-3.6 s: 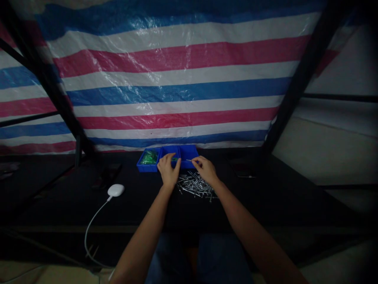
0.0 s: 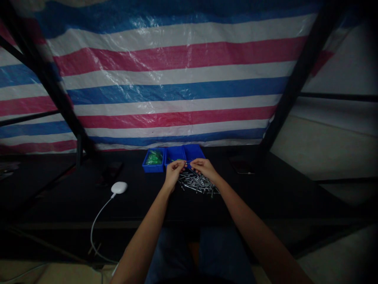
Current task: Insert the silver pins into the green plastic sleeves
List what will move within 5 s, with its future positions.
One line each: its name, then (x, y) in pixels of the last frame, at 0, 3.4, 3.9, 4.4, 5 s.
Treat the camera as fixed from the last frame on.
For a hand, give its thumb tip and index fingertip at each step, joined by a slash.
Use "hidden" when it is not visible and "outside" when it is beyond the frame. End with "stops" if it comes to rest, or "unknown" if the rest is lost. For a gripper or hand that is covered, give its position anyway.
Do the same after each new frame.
silver pin: (188, 164) (201, 156) stops
right hand: (191, 164)/(190, 165) (201, 156)/(200, 155) stops

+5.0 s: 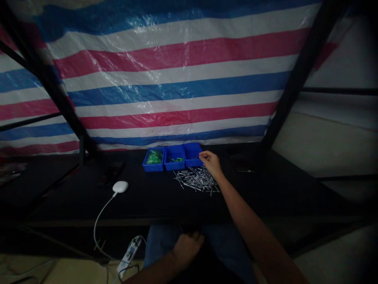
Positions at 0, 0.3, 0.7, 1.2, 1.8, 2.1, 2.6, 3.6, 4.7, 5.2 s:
silver pin: (200, 155) (199, 157) (190, 167) (191, 170) (190, 166) (189, 161) (191, 158) (191, 160) stops
left hand: (199, 243)/(203, 240) (206, 260)/(207, 251) (186, 184)/(187, 180) (184, 158)/(188, 154) (188, 163)/(191, 160) (189, 163)/(192, 160) (188, 162)/(188, 158) (189, 163)/(190, 160) (190, 161)/(191, 163) (192, 163)/(192, 163)
right hand: (200, 156)/(199, 154) (200, 157)/(199, 155) (193, 166)/(192, 167) (192, 170)/(192, 170) (191, 167)/(191, 169) (191, 162)/(190, 163) (197, 155)/(195, 151) (194, 160)/(192, 160) (190, 165)/(190, 165) (191, 163)/(191, 162)

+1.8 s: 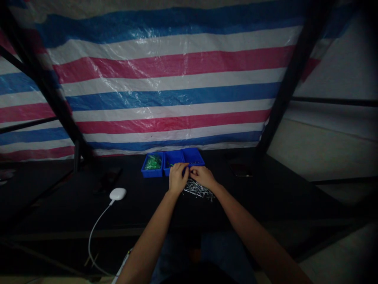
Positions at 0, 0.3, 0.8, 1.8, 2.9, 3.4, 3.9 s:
silver pin: (190, 172) (189, 167) (190, 164) (191, 166) (190, 168) (192, 168) (194, 168)
left hand: (188, 169)/(190, 166) (189, 169)/(192, 166) (188, 168)/(187, 164) (189, 169)/(189, 166) (190, 167)/(190, 169) (192, 168)/(191, 169) (195, 174)/(195, 176)
right hand: (190, 173)/(190, 175) (190, 168)/(190, 169) (197, 161)/(194, 157) (194, 165)/(192, 166) (189, 171)/(190, 171) (190, 169)/(190, 168) (196, 163)/(193, 160)

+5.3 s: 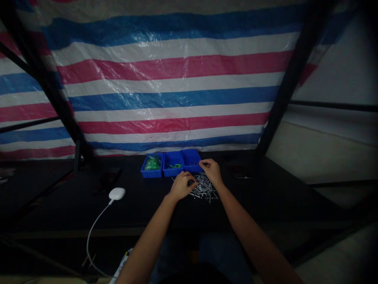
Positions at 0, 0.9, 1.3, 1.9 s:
silver pin: (197, 164) (199, 161) (189, 166) (188, 167)
left hand: (198, 184)/(197, 183) (189, 169)/(188, 169) stops
right hand: (201, 163)/(200, 162) (200, 161)/(199, 160) (192, 167)/(191, 169) (191, 169)/(189, 170)

